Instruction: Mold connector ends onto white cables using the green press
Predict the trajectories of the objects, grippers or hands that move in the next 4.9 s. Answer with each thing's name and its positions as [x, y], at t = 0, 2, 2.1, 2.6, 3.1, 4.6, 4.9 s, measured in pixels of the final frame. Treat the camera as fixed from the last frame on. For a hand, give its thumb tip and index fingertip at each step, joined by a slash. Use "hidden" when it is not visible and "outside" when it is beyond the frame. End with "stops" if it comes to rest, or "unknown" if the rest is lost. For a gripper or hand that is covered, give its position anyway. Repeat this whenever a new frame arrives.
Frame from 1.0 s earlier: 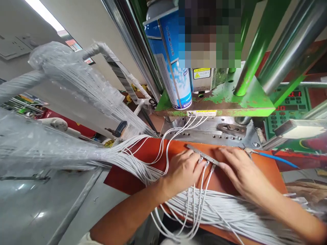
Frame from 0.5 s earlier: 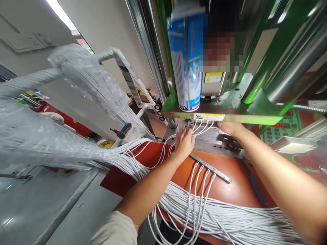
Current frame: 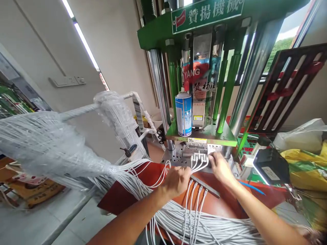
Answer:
metal connector holder bar: [205, 186] [199, 182] [202, 183] hidden hidden hidden hidden
metal connector holder bar: [199, 156] [206, 173] stops
bunch of white cables: [194, 201] [195, 199] [198, 200] [196, 159] [197, 164] stops
left hand: [186, 172]/[187, 176] [210, 229]/[204, 203] [209, 231]/[202, 210] [201, 158]/[198, 161] [194, 154]/[197, 147] [140, 216]/[150, 199] [147, 220]/[154, 204]
right hand: [209, 157]/[209, 159] [216, 195]/[211, 191] [211, 187]/[208, 187] unknown

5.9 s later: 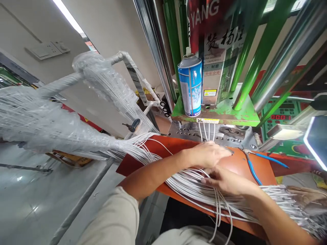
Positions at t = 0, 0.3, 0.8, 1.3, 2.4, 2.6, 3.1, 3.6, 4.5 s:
bunch of white cables: [207, 134] [183, 130] [185, 128] stops
bunch of white cables: [212, 182] [209, 169] [207, 167] [219, 207] [203, 161] [206, 162] [203, 165] [199, 164] [202, 166]
left hand: [216, 158]/[224, 160] [182, 146]/[179, 149] [210, 169]/[216, 159] [200, 227]/[185, 219] [221, 146]/[218, 151] [223, 152]/[217, 156] [218, 154]/[217, 158] [213, 142]/[210, 149] [219, 150]/[210, 155]
right hand: [202, 181]/[212, 185] [203, 172]/[210, 181] [212, 171]/[208, 174] [249, 209]/[272, 230] [227, 156]/[224, 156] [227, 155]/[226, 157] [223, 156]/[222, 158] stops

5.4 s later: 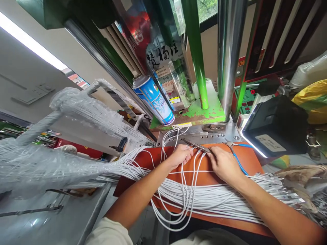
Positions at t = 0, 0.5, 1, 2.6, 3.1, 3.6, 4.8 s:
metal connector holder bar: hidden hidden hidden hidden hidden [189, 116] [205, 146]
bunch of white cables: [171, 134] [171, 134] [171, 134] [171, 134] [183, 128] [180, 126] [133, 143]
right hand: [209, 153]/[210, 157] [209, 154]/[210, 157] [209, 153]/[210, 156] [204, 157]/[202, 155] unknown

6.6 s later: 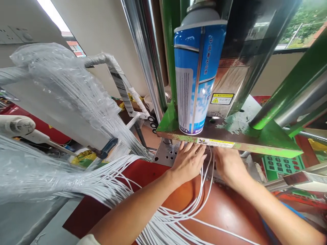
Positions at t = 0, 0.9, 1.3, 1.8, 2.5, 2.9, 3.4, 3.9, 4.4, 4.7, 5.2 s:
metal connector holder bar: [223, 184] [223, 184] [223, 184] [223, 184] [223, 184] [223, 184] [223, 184] [223, 184] [224, 182] [217, 183] [214, 186]
bunch of white cables: [205, 167] [206, 162] [206, 162] [206, 162] [201, 161] [164, 150] [183, 160] stops
bunch of white cables: hidden hidden hidden hidden [195, 239] [204, 226] outside outside [214, 221] [208, 219] [199, 223]
left hand: [205, 156]/[206, 147] [190, 196]/[191, 164] unknown
right hand: [215, 157]/[206, 146] [239, 201]/[238, 175] unknown

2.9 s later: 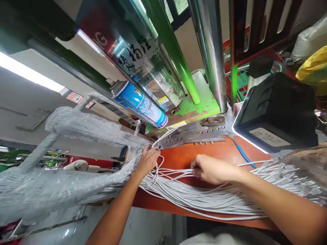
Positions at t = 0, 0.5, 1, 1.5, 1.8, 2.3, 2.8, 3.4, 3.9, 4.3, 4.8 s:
metal connector holder bar: [204, 142] [204, 142] [204, 142] [206, 140] [206, 144] [202, 146] [203, 144] [202, 143] [202, 144] [201, 146] [201, 147]
bunch of white cables: [161, 138] [174, 138] stops
bunch of white cables: [189, 172] [195, 186] [215, 221] [194, 167] [193, 168] [190, 172] [192, 172] [194, 168] stops
left hand: [160, 155]/[163, 155] [187, 195]/[192, 182] [217, 242]/outside [206, 148]/[207, 152] [206, 151]/[204, 158] [204, 155]/[205, 160] [199, 149]/[199, 153] [191, 145]/[193, 151] [194, 145]/[195, 152] [191, 145]/[193, 151] [191, 144]/[190, 153]
right hand: [197, 175]/[199, 180] [200, 181]/[211, 189] [227, 223]/[236, 234] [212, 147]/[205, 143] [217, 149]/[215, 150] [209, 153]/[210, 153] [210, 150]/[210, 150] [211, 150]/[211, 149] [210, 150]/[210, 149] [209, 154]/[208, 151] [209, 155]/[207, 152]

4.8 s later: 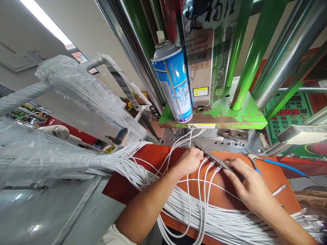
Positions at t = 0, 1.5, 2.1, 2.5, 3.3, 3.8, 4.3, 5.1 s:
metal connector holder bar: hidden hidden hidden hidden hidden [204, 114] [206, 118] [217, 149]
bunch of white cables: [184, 140] [184, 140] [188, 136] [186, 133] [198, 137] [200, 128] [201, 135] [200, 189]
left hand: [203, 151]/[200, 161] [212, 171]/[210, 173] [209, 149]/[201, 146] [205, 142]/[196, 134] [201, 136]/[199, 140] [205, 131]/[202, 131] [204, 128]/[206, 136] [210, 210]/[213, 219]
right hand: [225, 170]/[222, 166] [221, 168]/[217, 165] [219, 171]/[221, 170] [222, 173]/[223, 172] [221, 157]/[218, 147] [212, 106]/[211, 111] [218, 116]/[218, 116] [234, 157]/[229, 162]

